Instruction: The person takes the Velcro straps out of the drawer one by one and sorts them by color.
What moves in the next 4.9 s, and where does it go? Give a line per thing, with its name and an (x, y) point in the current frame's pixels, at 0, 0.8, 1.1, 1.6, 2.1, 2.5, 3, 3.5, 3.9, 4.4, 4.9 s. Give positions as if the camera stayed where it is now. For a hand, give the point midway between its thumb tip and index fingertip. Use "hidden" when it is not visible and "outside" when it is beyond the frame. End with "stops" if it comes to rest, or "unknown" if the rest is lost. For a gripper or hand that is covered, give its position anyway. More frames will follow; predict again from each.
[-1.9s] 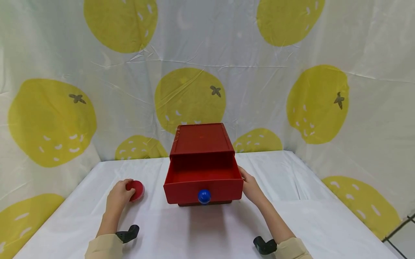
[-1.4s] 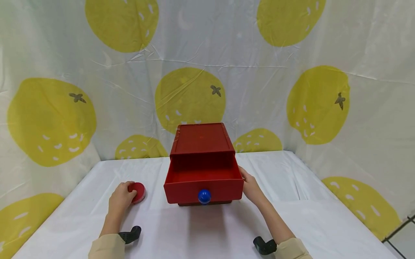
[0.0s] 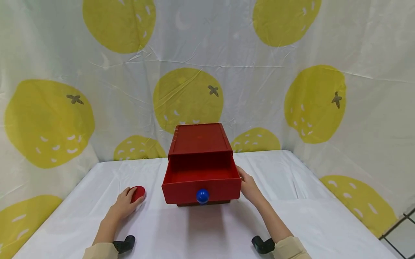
red drawer with blue knob: (202, 186) (202, 186) (202, 186) (202, 186) (202, 186) (202, 186) (202, 186) (202, 186) (202, 185) (202, 183) (202, 175)
left hand: (143, 195) (147, 190) (152, 188) (160, 187) (164, 181) (164, 182) (170, 186) (174, 190) (179, 195) (181, 191) (183, 181)

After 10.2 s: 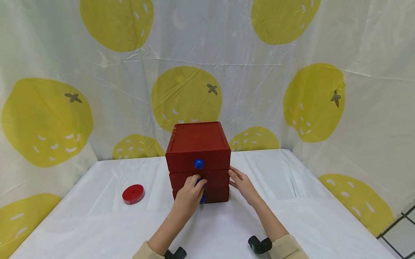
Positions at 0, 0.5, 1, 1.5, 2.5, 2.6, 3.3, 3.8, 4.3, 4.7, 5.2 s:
red drawer with blue knob: (203, 180) (203, 182) (202, 185) (201, 187) (201, 194) (201, 194) (202, 196) (202, 200) (202, 203) stops
left hand: (209, 187) (210, 190) (210, 195) (211, 199) (212, 209) (213, 210) (213, 215) (214, 221) (215, 224) (217, 225) (216, 227)

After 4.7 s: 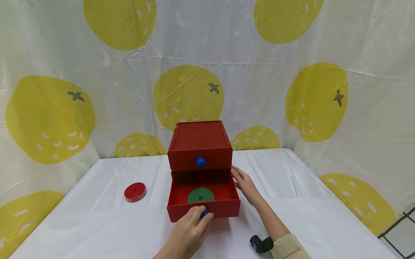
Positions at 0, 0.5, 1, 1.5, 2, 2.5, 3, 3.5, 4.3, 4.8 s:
green Velcro strap roll: (201, 196) (201, 196) (201, 196) (201, 196) (201, 196) (201, 196) (202, 197) (202, 196) (202, 189) (198, 186)
left hand: (219, 223) (218, 226) (218, 217) (216, 203) (207, 193) (206, 196) (210, 204) (210, 205) (211, 197) (208, 193)

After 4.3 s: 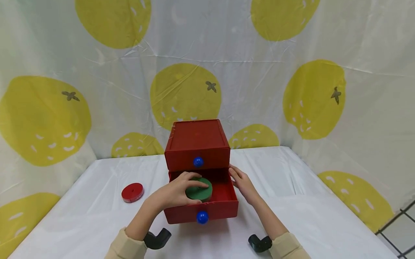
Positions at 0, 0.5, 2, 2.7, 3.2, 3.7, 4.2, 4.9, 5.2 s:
green Velcro strap roll: (199, 190) (195, 187) (185, 185) (174, 182) (163, 183) (153, 183) (144, 190) (125, 199) (122, 201)
left hand: (209, 197) (206, 193) (196, 193) (186, 191) (174, 191) (164, 190) (156, 195) (137, 203) (133, 204)

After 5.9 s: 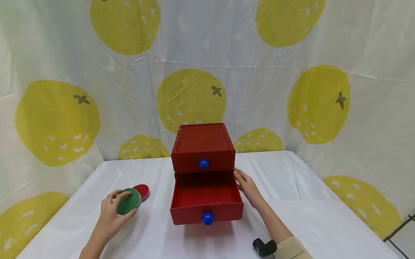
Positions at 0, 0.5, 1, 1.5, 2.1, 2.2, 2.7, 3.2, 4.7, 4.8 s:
green Velcro strap roll: (128, 201) (127, 204) (129, 205) (132, 206) (132, 209) stops
left hand: (136, 202) (135, 204) (137, 205) (139, 206) (140, 210) (140, 210) (141, 211) (140, 211) (142, 206) (144, 205)

